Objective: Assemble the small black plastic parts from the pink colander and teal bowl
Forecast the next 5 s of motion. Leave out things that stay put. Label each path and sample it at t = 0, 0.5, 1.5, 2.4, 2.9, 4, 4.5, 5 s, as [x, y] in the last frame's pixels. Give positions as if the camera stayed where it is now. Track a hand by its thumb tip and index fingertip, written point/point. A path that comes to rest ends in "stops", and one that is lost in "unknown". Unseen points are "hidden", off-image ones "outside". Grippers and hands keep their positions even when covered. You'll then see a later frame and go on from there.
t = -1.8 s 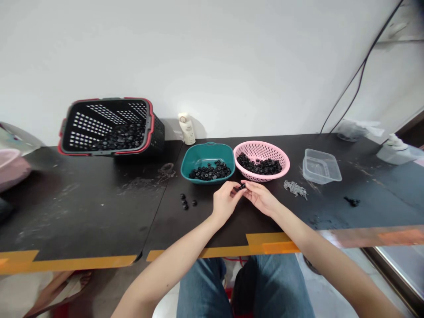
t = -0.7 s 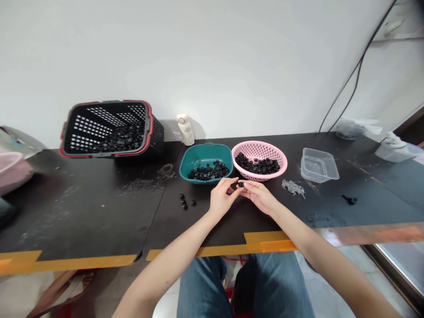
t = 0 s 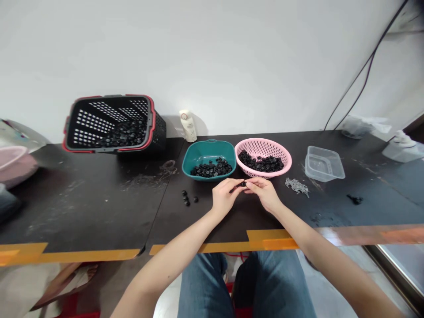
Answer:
left hand: [244, 188]/[244, 181] [247, 192]/[247, 185] [246, 189]/[241, 198] [244, 188]/[241, 185] [208, 180]/[205, 180] [207, 198]/[208, 192] [202, 173]/[204, 166] [214, 164]/[213, 162]
right hand: [248, 184]/[246, 182] [249, 188]/[258, 185] [246, 190]/[250, 188] [248, 181]/[247, 183] [244, 184]/[245, 187] [243, 184]/[244, 189] stops

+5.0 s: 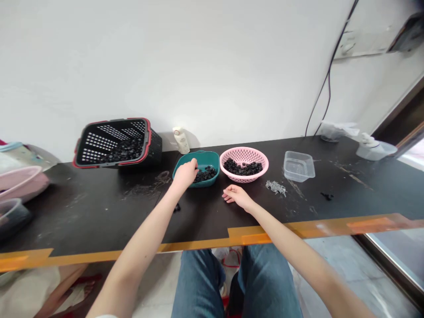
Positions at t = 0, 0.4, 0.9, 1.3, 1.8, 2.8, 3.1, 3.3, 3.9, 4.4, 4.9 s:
small round black plastic part: hidden hidden [225, 198] [224, 196] [215, 190] [222, 192] [222, 192] [222, 193] [221, 190] [222, 190] [218, 191]
small metal pin: hidden hidden hidden [247, 191] [221, 186] [223, 191] [223, 192] [223, 193] hidden hidden hidden
left hand: [199, 173]/[199, 171] [231, 199]/[227, 198] [227, 200]/[227, 197] [226, 197]/[225, 196] [213, 182]/[217, 194] [221, 188]/[222, 194] [222, 188]/[223, 195] [222, 189]/[223, 194] [219, 189]/[222, 188] [219, 192]/[221, 187] [215, 191]/[219, 190]
right hand: [223, 192]/[226, 195] [269, 188]/[269, 188] [270, 188]/[271, 188] [247, 191]/[248, 191] [225, 188]/[223, 187] [228, 192]/[228, 194] [228, 194]/[228, 195] [227, 193]/[226, 192] [239, 171]/[237, 170] [234, 176]/[235, 177] [230, 176]/[230, 172]

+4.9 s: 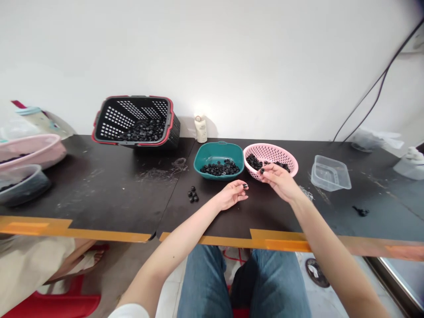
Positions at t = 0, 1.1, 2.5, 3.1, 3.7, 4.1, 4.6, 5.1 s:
small black plastic piece: [261, 170] [249, 182] [249, 183] hidden hidden hidden hidden hidden
right hand: [264, 173]/[261, 168] [252, 184]/[247, 179] [252, 185]/[248, 180] [251, 188]/[247, 183] [254, 185]/[252, 179] [253, 186]/[249, 182] stops

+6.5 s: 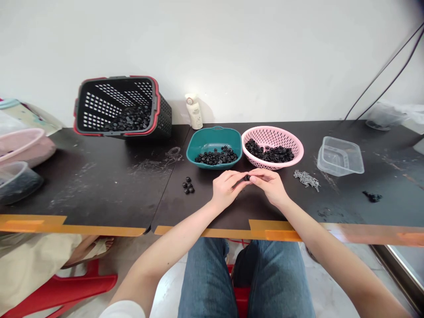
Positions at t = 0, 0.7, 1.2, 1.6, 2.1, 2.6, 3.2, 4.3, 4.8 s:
small round black plastic part: [246, 178] [247, 176] [247, 175] [246, 178] [245, 176] [247, 181] [246, 178] [197, 191] [197, 191]
left hand: [248, 183]/[248, 175] [246, 181]/[249, 172] [245, 180]/[247, 172] [246, 181]/[248, 174] [246, 181]/[247, 173] [247, 186]/[250, 180] [248, 183]/[250, 174] [202, 157]/[200, 154] [208, 159]/[206, 155]
right hand: [251, 180]/[250, 175] [251, 178]/[249, 173] [252, 176]/[250, 172] [252, 179]/[253, 174] [250, 178]/[251, 176] [252, 182]/[258, 178] [251, 179]/[254, 176] [245, 186]/[244, 185] [245, 182]/[246, 183]

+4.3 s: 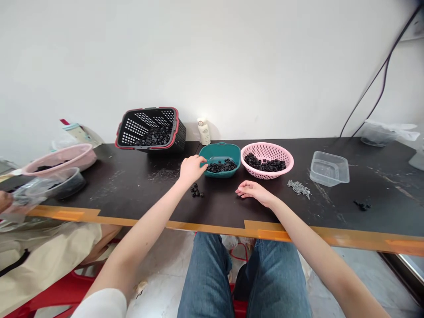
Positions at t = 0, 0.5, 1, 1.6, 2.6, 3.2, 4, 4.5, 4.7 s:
left hand: [207, 166]/[206, 163] [213, 169]/[212, 165] [250, 192]/[249, 189] [251, 199]/[252, 192] [250, 194]/[244, 190] [250, 194]/[244, 191] [247, 190]/[248, 187] stops
right hand: [240, 189]/[240, 189] [240, 186]/[242, 188] [292, 188]/[292, 187] [295, 190]/[295, 191] [249, 185]/[247, 184] [247, 186]/[245, 187] [248, 187]/[245, 187] [263, 186]/[261, 185] [298, 181]/[298, 181]

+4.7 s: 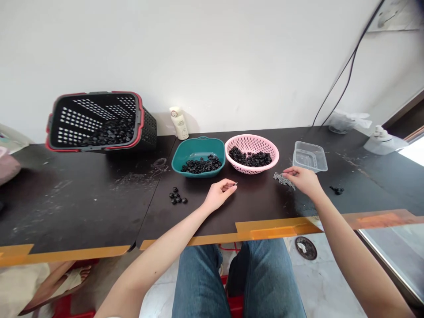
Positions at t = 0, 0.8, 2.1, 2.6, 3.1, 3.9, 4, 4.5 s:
small round black plastic part: [235, 184] [234, 185] [228, 180] stops
left hand: [237, 188]/[236, 185] [236, 189]/[235, 184] [230, 185]/[229, 181] [231, 185]/[229, 183] [229, 184]/[228, 180] [230, 185]/[228, 183] [230, 184]/[228, 183] [230, 185]/[229, 178]
right hand: [285, 175]/[284, 174] [252, 163]/[253, 165] [235, 178]/[235, 175] [233, 179]/[233, 178] [233, 177]/[234, 176] [232, 179]/[233, 178] stops

